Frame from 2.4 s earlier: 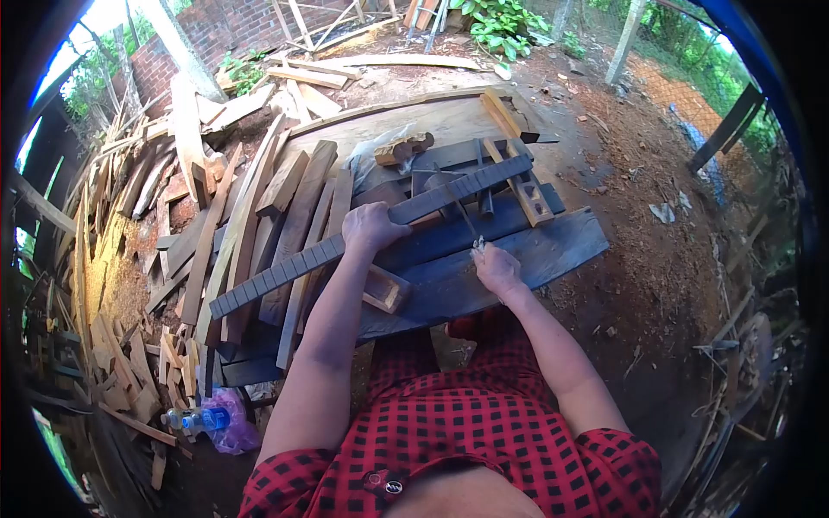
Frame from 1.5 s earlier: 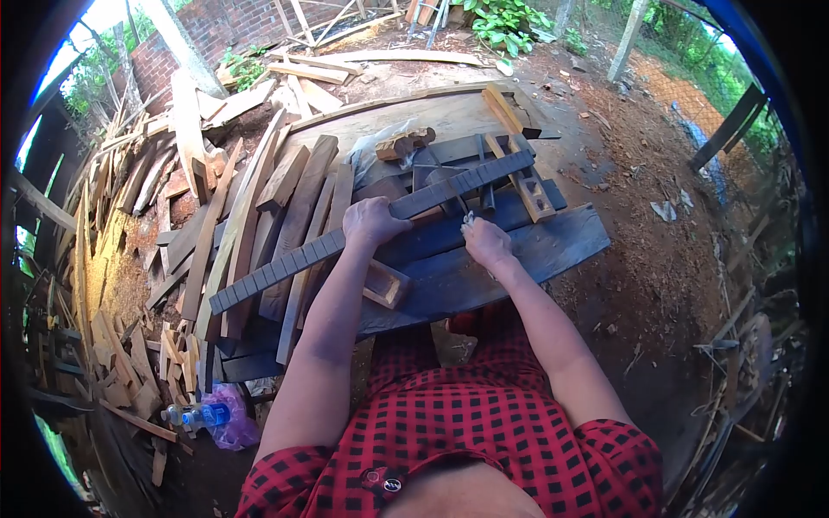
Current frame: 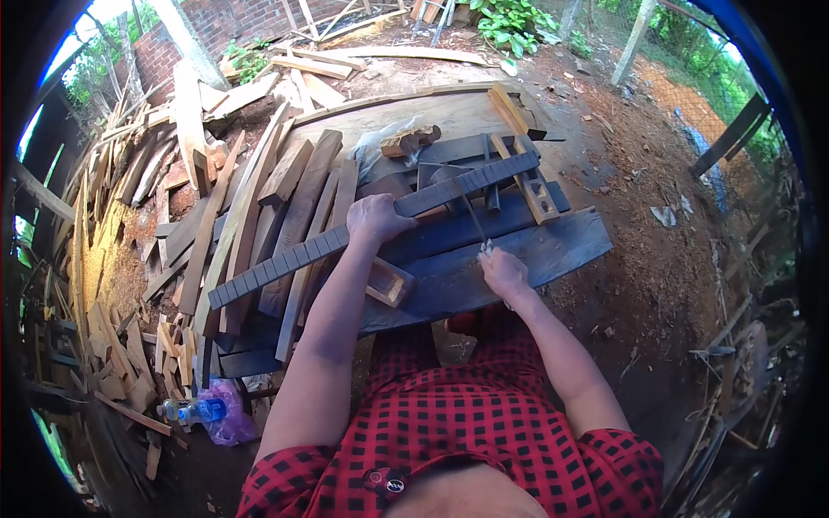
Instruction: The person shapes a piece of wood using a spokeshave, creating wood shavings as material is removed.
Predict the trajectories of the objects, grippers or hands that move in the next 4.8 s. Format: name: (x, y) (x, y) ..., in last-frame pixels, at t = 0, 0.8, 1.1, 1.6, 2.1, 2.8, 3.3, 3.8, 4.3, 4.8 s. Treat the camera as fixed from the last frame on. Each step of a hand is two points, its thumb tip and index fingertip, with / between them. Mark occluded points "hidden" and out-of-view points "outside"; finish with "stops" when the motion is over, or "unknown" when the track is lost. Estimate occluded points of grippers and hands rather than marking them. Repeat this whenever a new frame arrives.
thin metal saw blade with cloth-wrapped handle: (477, 224) (477, 220) (464, 198) (465, 198) (478, 223) (465, 199) (473, 210) (476, 218) (478, 225) (469, 207)
right hand: (479, 253)/(488, 257) (480, 251)/(489, 255) (466, 228)/(476, 232) (469, 228)/(477, 232) (480, 253)/(489, 258) (474, 230)/(481, 233) (481, 240)/(488, 244) (482, 247)/(490, 249) (484, 252)/(491, 256) (475, 237)/(483, 241)

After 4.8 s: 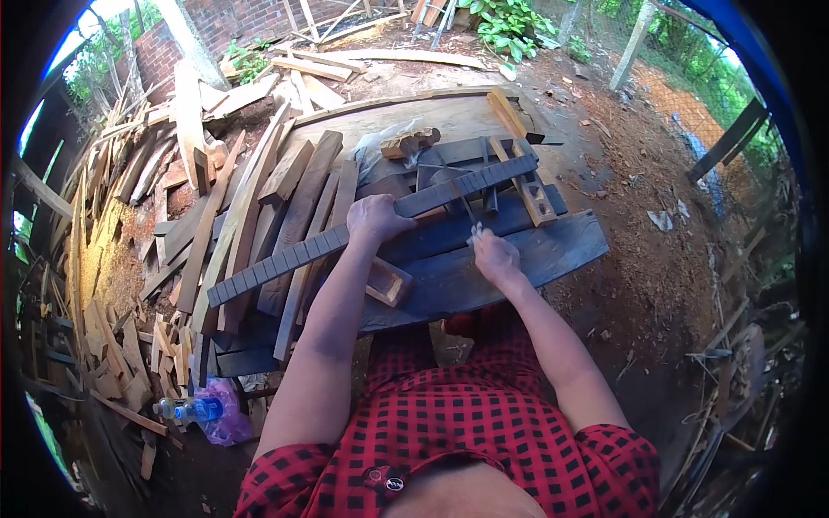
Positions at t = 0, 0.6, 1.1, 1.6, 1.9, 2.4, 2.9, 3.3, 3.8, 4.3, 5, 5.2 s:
thin metal saw blade with cloth-wrapped handle: (468, 208) (468, 210) (478, 224) (462, 195) (477, 224) (477, 225) (470, 212) (462, 198) (470, 209) (475, 223) (461, 194) (467, 209)
right hand: (474, 238)/(481, 242) (474, 239)/(482, 243) (483, 257)/(493, 259) (471, 226)/(477, 229) (483, 251)/(490, 254) (484, 253)/(491, 254) (476, 241)/(483, 243) (469, 229)/(478, 232) (477, 238)/(486, 241) (481, 251)/(489, 253) (469, 224)/(476, 228) (473, 238)/(481, 242)

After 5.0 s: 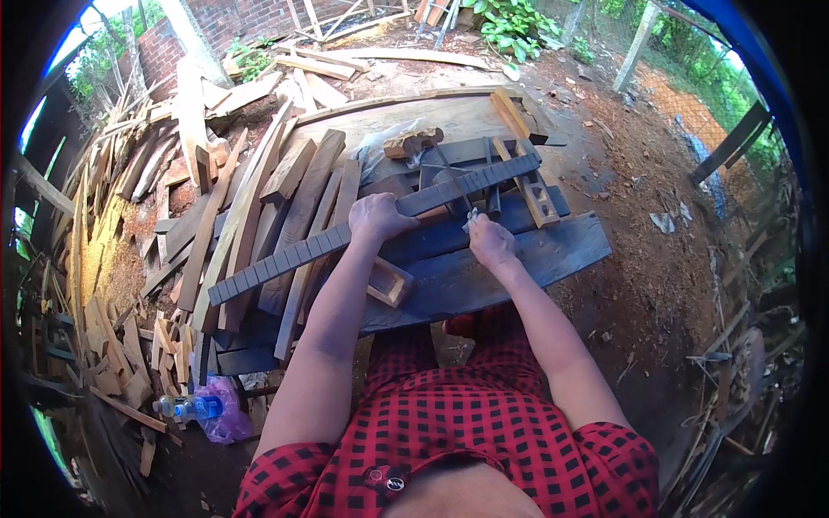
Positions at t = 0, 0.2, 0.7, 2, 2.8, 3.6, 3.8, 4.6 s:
thin metal saw blade with cloth-wrapped handle: (464, 194) (470, 209) (478, 226) (471, 209) (465, 195) (480, 226) (465, 196) (467, 199)
right hand: (472, 225)/(479, 229) (476, 239)/(484, 242) (483, 256)/(491, 260) (480, 239)/(486, 241) (472, 227)/(479, 230) (487, 254)/(493, 258) (474, 226)/(480, 231) (473, 228)/(480, 233)

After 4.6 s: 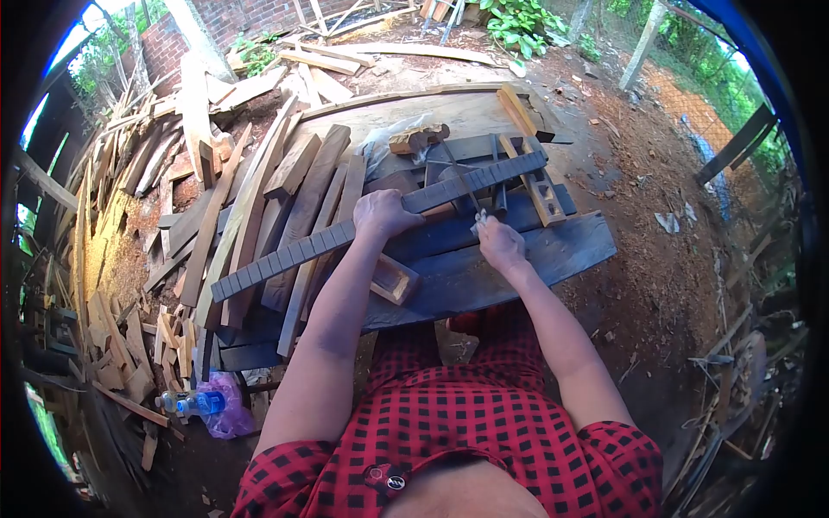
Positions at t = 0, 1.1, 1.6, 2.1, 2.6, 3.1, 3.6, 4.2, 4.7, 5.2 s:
thin metal saw blade with cloth-wrapped handle: (473, 197) (471, 193) (480, 209) (484, 224) (477, 208) (473, 203) (473, 197) (477, 205) (478, 205) (484, 220)
right hand: (478, 226)/(486, 231) (477, 223)/(485, 227) (486, 238)/(494, 242) (489, 252)/(497, 256) (482, 238)/(489, 242) (481, 234)/(489, 238) (479, 227)/(487, 231) (484, 234)/(492, 238) (484, 236)/(491, 240) (488, 249)/(496, 252)

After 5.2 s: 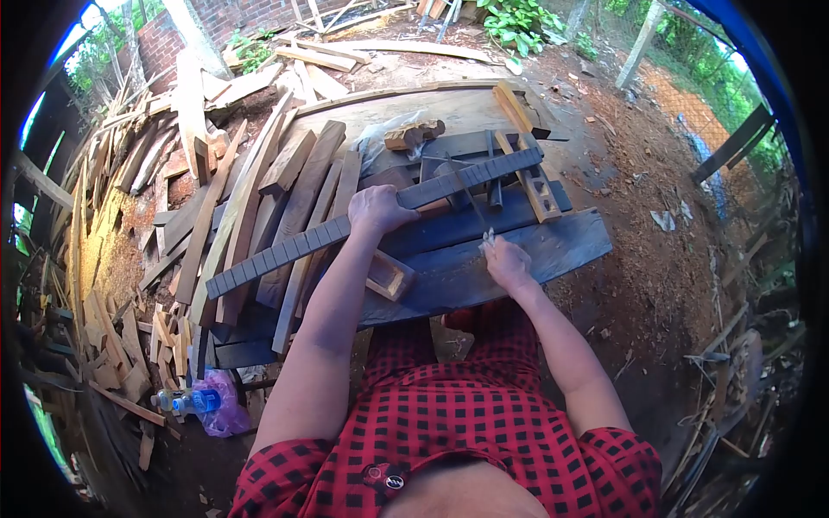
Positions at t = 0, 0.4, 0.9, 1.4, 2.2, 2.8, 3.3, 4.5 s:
thin metal saw blade with cloth-wrapped handle: (479, 216) (472, 206) (467, 192) (471, 201) (475, 211) (473, 208) (468, 194) (466, 192)
right hand: (483, 245)/(491, 248) (475, 236)/(484, 239) (470, 224)/(479, 227) (474, 230)/(482, 234) (480, 239)/(488, 243) (476, 236)/(484, 240) (471, 223)/(478, 229) (469, 220)/(477, 227)

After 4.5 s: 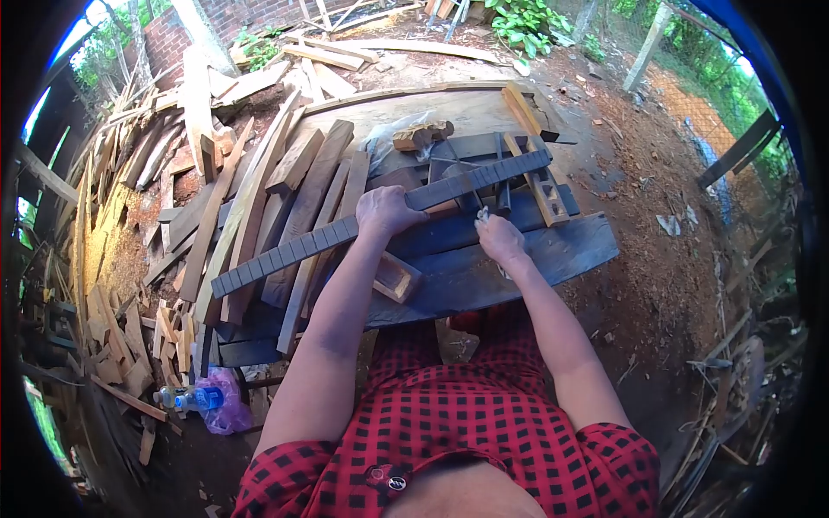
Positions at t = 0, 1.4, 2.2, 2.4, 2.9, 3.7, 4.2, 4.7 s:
thin metal saw blade with cloth-wrapped handle: (474, 194) (472, 188) (480, 206) (489, 223) (481, 209) (489, 225) (481, 209) (475, 193)
right hand: (477, 223)/(485, 230) (481, 220)/(488, 225) (487, 239)/(494, 243) (495, 255)/(503, 258) (486, 241)/(495, 246) (495, 257)/(503, 262) (486, 242)/(494, 248) (481, 225)/(489, 231)

